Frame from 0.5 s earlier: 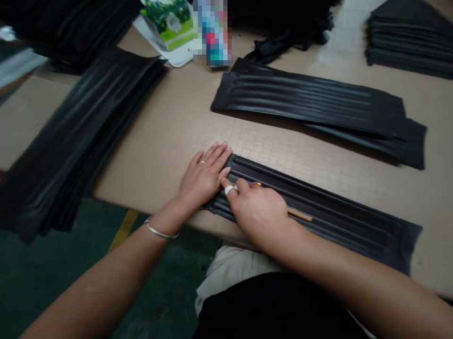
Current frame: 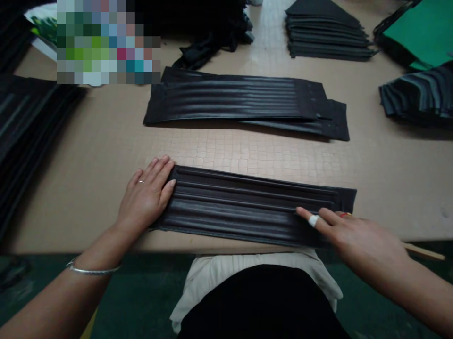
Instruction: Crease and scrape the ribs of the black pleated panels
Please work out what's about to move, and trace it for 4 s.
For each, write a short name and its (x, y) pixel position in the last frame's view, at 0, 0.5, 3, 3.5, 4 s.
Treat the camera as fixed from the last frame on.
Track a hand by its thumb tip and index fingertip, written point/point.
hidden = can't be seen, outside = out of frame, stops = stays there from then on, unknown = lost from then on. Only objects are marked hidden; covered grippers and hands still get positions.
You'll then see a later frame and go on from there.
black ribbed panel: (251, 207) (268, 216) (254, 195) (260, 189) (261, 191)
wooden-handled scraper tool: (375, 234) (305, 216) (227, 161) (220, 180) (212, 200)
left hand: (173, 183)/(175, 160) (174, 173)/(176, 155) (161, 194)/(165, 170) (161, 192)/(166, 171) (162, 189)/(167, 169)
right hand: (342, 230)/(298, 210) (273, 213)/(255, 198) (186, 188)/(196, 177) unknown

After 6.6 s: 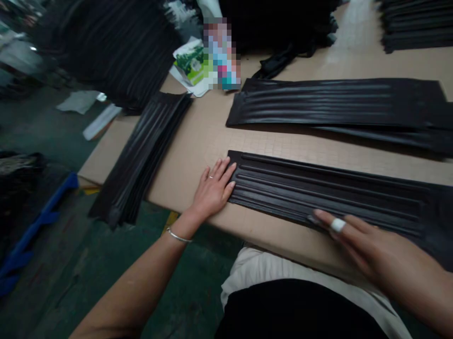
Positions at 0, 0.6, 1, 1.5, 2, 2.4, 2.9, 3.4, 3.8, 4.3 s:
black ribbed panel: (333, 198) (300, 193) (298, 194) (302, 194) (305, 192) (299, 193) (297, 192) (296, 193) (304, 194) (313, 192)
left hand: (233, 185)/(233, 169) (269, 181)/(274, 162) (401, 218)/(411, 201) (399, 216)/(410, 200) (399, 216)/(411, 198) (399, 216)/(410, 200) (400, 215)/(410, 200) (397, 215)/(414, 204) (419, 228)/(423, 218) (392, 216)/(405, 204)

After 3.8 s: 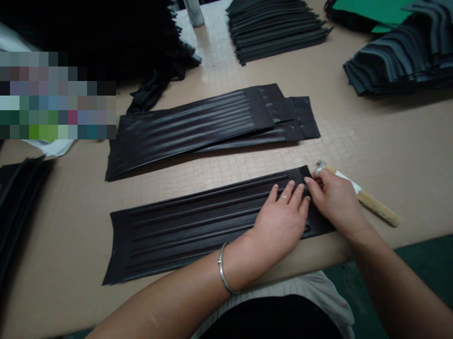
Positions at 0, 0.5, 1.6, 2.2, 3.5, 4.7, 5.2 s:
black ribbed panel: (216, 224) (217, 222) (210, 231) (219, 225) (223, 227) (212, 235) (209, 238)
left hand: (303, 214)/(308, 199) (287, 211)/(294, 194) (286, 212)/(292, 192) (311, 180)/(293, 184) (288, 194)/(289, 202) (282, 213)/(287, 196) (284, 213)/(292, 195)
right hand: (308, 180)/(312, 184) (304, 184)/(307, 189) (297, 183)/(304, 188) (324, 170)/(311, 168) (302, 198)/(300, 188) (284, 181)/(297, 184) (302, 189)/(314, 198)

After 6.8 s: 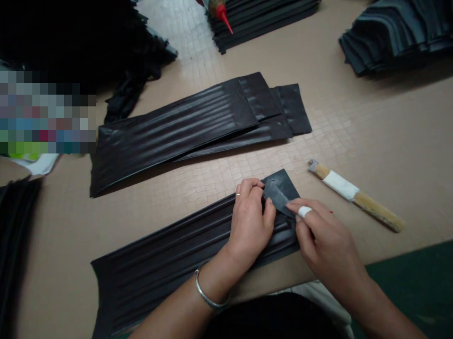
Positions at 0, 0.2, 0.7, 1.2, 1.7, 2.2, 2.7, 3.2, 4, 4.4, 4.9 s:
left hand: (265, 200)/(270, 202) (265, 201)/(270, 203) (267, 199)/(270, 202) (279, 214)/(285, 197) (280, 215)/(286, 196) (280, 216)/(286, 197) (281, 216)/(286, 197) (281, 217)/(289, 198) (284, 216)/(291, 197) (285, 216)/(293, 199) (276, 209)/(282, 194)
right hand: (299, 220)/(285, 209) (297, 210)/(284, 193) (287, 216)/(284, 206) (296, 190)/(302, 194) (292, 191)/(303, 196) (291, 189)/(303, 194) (288, 188)/(301, 191) (294, 197)/(308, 202) (301, 204)/(315, 211) (302, 201)/(312, 206) (311, 222)/(297, 205)

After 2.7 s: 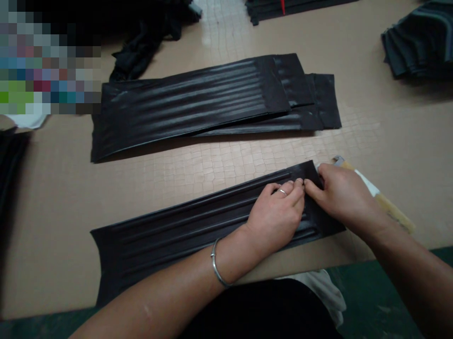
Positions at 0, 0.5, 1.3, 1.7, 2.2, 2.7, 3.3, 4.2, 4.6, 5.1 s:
left hand: (299, 206)/(305, 189) (298, 208)/(307, 191) (302, 207)/(309, 190) (304, 208)/(311, 192) (294, 199)/(300, 186) (285, 196)/(290, 173) (287, 199)/(289, 173) (283, 207)/(289, 188) (273, 217)/(284, 201) (271, 217)/(286, 201)
right hand: (306, 181)/(321, 185) (312, 190)/(327, 197) (319, 198)/(332, 207) (318, 196)/(327, 202) (327, 216)/(313, 199) (284, 201)/(291, 169) (309, 242)/(321, 207) (306, 287)/(304, 255) (300, 196)/(305, 191) (295, 183)/(303, 172)

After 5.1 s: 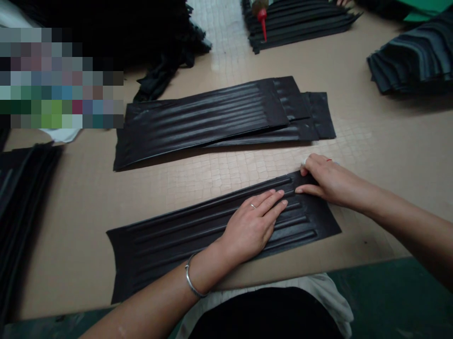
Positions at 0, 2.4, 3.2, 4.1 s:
black ribbed panel: (223, 233) (205, 226) (172, 241) (152, 247)
left hand: (275, 219)/(288, 204) (150, 226)/(150, 200) (113, 287)/(110, 272) (99, 257)/(119, 259)
right hand: (296, 188)/(303, 177) (217, 260)/(199, 231) (192, 265)/(175, 232) (133, 252)/(116, 217)

